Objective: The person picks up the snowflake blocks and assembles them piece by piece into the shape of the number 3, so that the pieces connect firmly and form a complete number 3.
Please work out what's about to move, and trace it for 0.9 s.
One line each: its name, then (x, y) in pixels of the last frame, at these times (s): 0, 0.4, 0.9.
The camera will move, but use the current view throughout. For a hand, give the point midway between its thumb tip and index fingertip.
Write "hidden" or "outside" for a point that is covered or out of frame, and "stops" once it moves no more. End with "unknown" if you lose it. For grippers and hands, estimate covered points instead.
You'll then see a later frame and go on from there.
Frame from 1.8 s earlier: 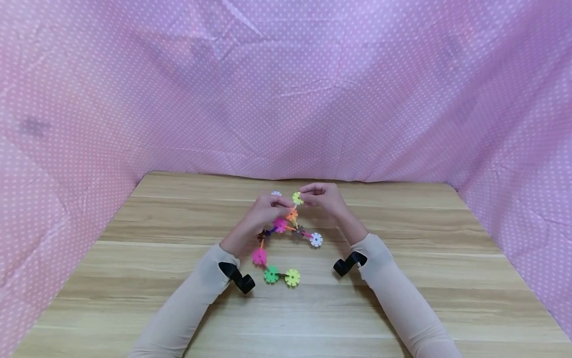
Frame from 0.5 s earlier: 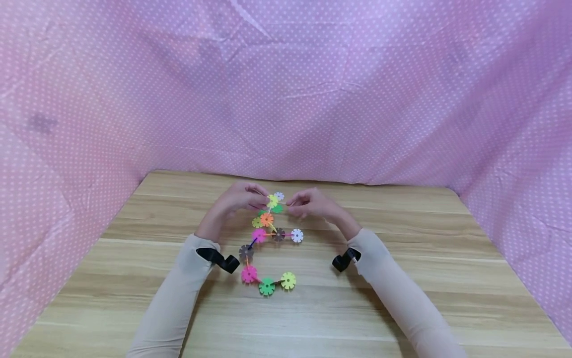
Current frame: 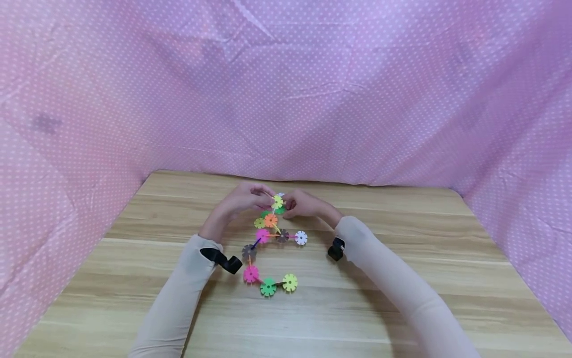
green snowflake block: (280, 211) (289, 216) (304, 214)
left hand: (271, 200) (277, 201) (283, 203)
right hand: (280, 213) (288, 218) (298, 219)

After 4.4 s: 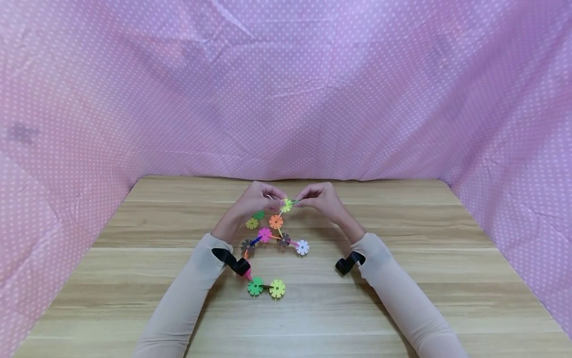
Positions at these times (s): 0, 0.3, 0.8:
multicolored snowflake block assembly: (265, 235) (263, 236) (251, 235)
green snowflake block: (294, 202) (292, 202) (274, 202)
left hand: (282, 203) (278, 204) (261, 200)

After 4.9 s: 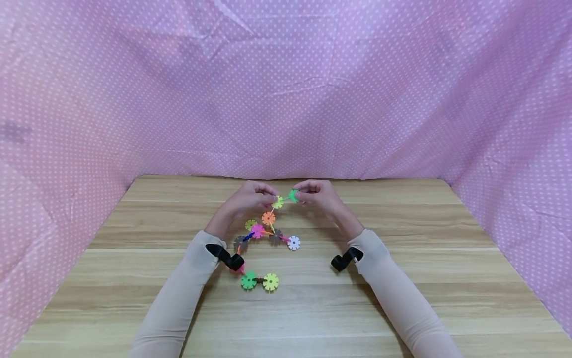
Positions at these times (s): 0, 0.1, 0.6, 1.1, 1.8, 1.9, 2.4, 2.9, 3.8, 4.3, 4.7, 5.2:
multicolored snowflake block assembly: (257, 231) (257, 231) (258, 231) (257, 232) (256, 229) (256, 229) (261, 228) (263, 232) (249, 239) (236, 243) (233, 245) (232, 246)
green snowflake block: (286, 200) (286, 200) (287, 199) (287, 200) (286, 197) (286, 197) (287, 197) (286, 199) (267, 199) (250, 201) (246, 204) (244, 204)
green snowflake block: (293, 196) (294, 197) (294, 197) (294, 197) (294, 195) (294, 195) (294, 194) (293, 195) (275, 193) (259, 195) (253, 198) (250, 199)
left hand: (275, 199) (275, 199) (275, 199) (276, 199) (275, 196) (275, 196) (277, 197) (274, 199) (254, 202) (236, 204) (231, 207) (229, 207)
right hand: (293, 193) (293, 193) (294, 193) (294, 194) (295, 192) (295, 192) (295, 191) (293, 192) (283, 201) (261, 221) (248, 226) (245, 229)

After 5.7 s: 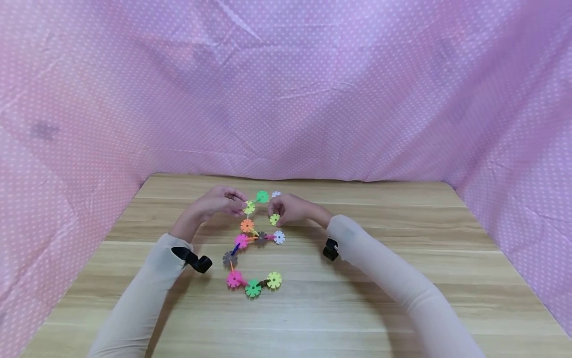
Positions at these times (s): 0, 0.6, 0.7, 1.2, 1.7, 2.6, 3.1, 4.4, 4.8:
multicolored snowflake block assembly: (241, 242) (255, 233) (257, 232) (263, 227) (266, 232) (269, 242) (266, 244) (261, 242) (259, 240)
green snowflake block: (256, 202) (274, 198) (276, 197) (281, 194) (281, 196) (276, 202) (274, 202) (269, 200) (265, 199)
green snowflake block: (263, 197) (281, 195) (284, 194) (287, 191) (287, 191) (282, 195) (280, 195) (276, 193) (272, 192)
yellow snowflake block: (274, 219) (293, 206) (295, 201) (299, 191) (297, 190) (291, 192) (290, 194) (284, 192) (280, 191)
left hand: (243, 205) (262, 200) (265, 199) (269, 195) (274, 195) (278, 194) (277, 193) (272, 190) (267, 189)
right hand: (270, 223) (292, 206) (294, 201) (299, 191) (298, 192) (292, 193) (291, 195) (287, 192) (289, 190)

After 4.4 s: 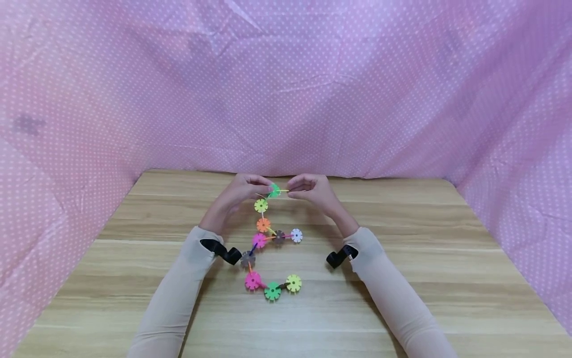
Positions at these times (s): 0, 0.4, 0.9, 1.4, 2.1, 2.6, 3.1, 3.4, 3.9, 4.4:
white snowflake block: (275, 193) (275, 193) (275, 193) (275, 193) (287, 203) (299, 205) (299, 196) (299, 193) (296, 193) (294, 193)
right hand: (286, 190) (288, 187) (278, 193) (272, 195) (286, 204) (298, 202) (300, 194) stops

